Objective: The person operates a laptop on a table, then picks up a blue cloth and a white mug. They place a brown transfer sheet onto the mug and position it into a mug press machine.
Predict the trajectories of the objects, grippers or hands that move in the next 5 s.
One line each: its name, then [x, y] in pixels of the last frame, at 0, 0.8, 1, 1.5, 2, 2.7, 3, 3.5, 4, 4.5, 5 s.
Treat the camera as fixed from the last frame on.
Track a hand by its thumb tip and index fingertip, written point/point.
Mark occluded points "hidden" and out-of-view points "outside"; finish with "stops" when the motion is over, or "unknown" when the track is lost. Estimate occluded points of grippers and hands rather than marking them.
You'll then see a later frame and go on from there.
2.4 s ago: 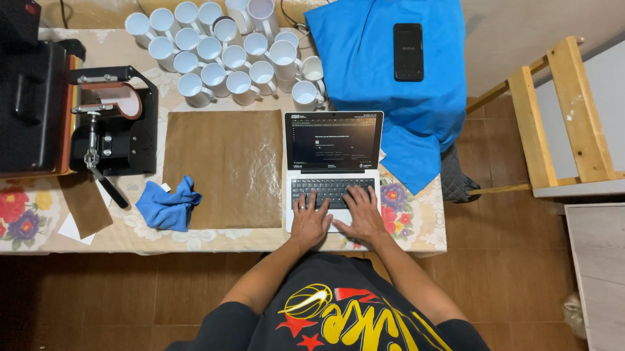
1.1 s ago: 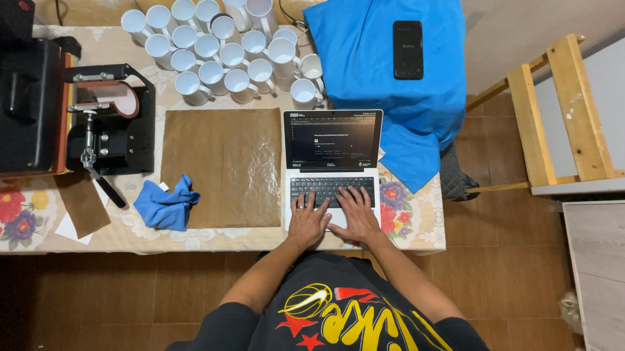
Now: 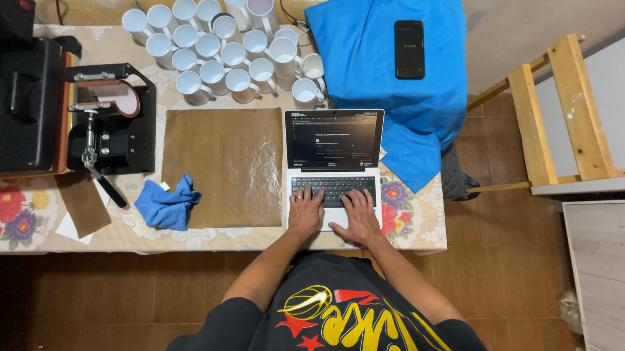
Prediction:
right hand: [328, 224]/[340, 196] [332, 218]/[348, 190] [336, 212]/[354, 184] [331, 220]/[344, 192] [327, 222]/[339, 195] [328, 222]/[340, 192] [327, 222]/[338, 192] [328, 224]/[335, 198] [329, 221]/[339, 194] stops

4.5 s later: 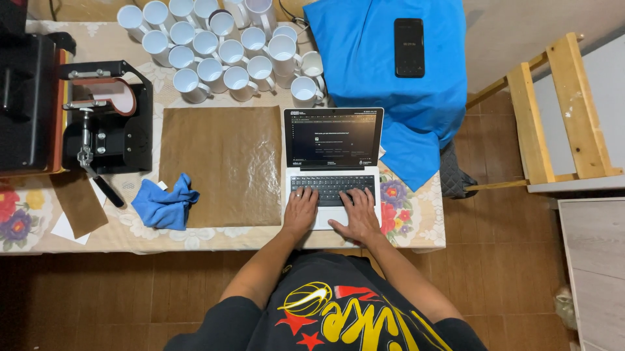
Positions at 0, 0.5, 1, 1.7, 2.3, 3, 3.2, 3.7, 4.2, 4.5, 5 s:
left hand: [317, 201]/[317, 193] [322, 200]/[318, 192] [327, 202]/[325, 192] [324, 203]/[319, 190] [326, 200]/[322, 187] stops
right hand: [328, 221]/[339, 192] [328, 220]/[339, 191] [326, 223]/[334, 194] [325, 223]/[335, 196] [341, 202]/[360, 179] [337, 203]/[357, 182] [337, 203]/[356, 182] [326, 221]/[335, 196] [325, 223]/[331, 198] [325, 222]/[332, 198] [331, 215]/[344, 186]

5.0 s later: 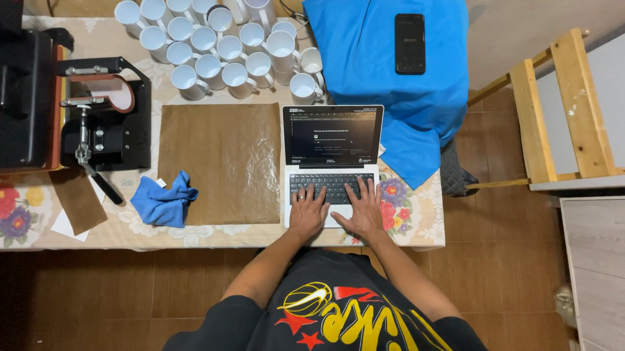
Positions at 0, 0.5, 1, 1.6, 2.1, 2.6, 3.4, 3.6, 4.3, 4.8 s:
right hand: [331, 215]/[345, 186] [326, 223]/[333, 196] [326, 225]/[334, 195] [334, 212]/[348, 190] [335, 203]/[354, 182] [332, 214]/[341, 193] [324, 217]/[332, 193] [330, 211]/[343, 190] [341, 201]/[358, 183] [331, 214]/[340, 193]

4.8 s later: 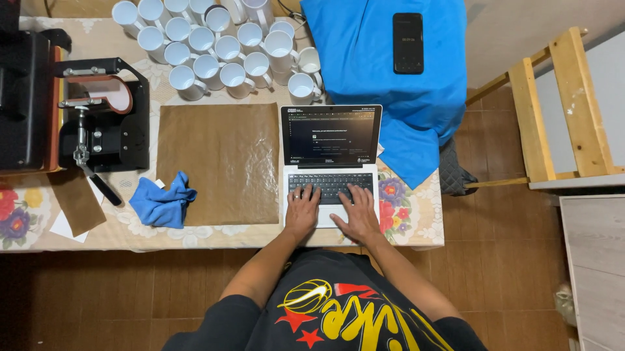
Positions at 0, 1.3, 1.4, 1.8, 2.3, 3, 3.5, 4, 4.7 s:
right hand: [330, 214]/[339, 193] [327, 211]/[340, 191] [328, 211]/[339, 194] [326, 214]/[334, 196] [337, 206]/[351, 187] [339, 200]/[355, 183] stops

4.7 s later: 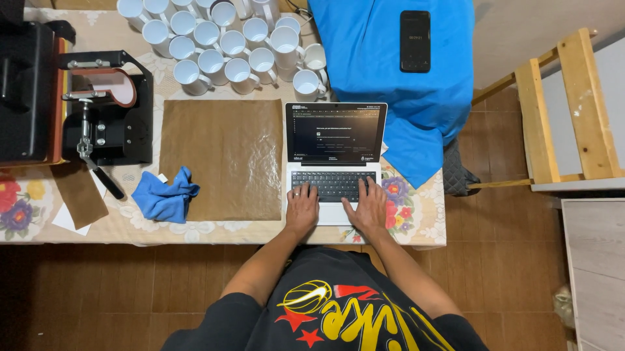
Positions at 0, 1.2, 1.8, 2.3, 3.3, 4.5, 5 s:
right hand: [342, 199]/[360, 180] [327, 216]/[334, 195] [335, 210]/[351, 188] [333, 212]/[347, 194] [327, 218]/[333, 192] [330, 213]/[339, 190] [337, 199]/[357, 178]

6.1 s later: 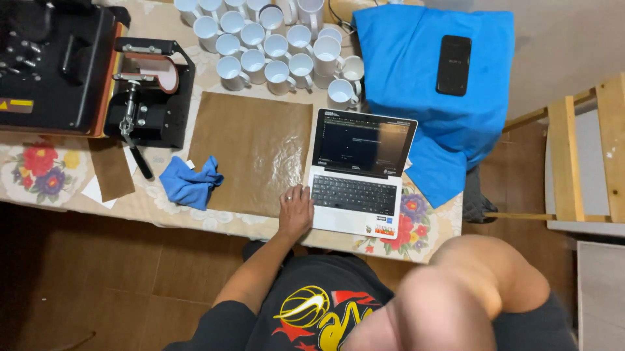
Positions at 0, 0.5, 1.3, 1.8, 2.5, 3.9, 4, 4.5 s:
small blue cloth: [189, 182] [189, 182] [208, 185] [235, 188] [275, 144] stops
narrow brown transfer sheet: [111, 170] [111, 170] [111, 170] [111, 170] [111, 170] [133, 180] stops
left hand: [312, 197]/[310, 184] [246, 176]/[240, 162] [170, 160]/[152, 153] [162, 161]/[134, 154] [154, 146]/[130, 136] [140, 189]/[111, 168] [138, 192]/[111, 168] [131, 186]/[108, 167]
right hand: [364, 321]/[368, 300] [27, 277]/[62, 264] [222, 198]/[228, 179] [243, 203]/[242, 179] [257, 153]/[278, 135] [223, 162]/[230, 149] [222, 169]/[229, 155] [222, 173]/[229, 160]

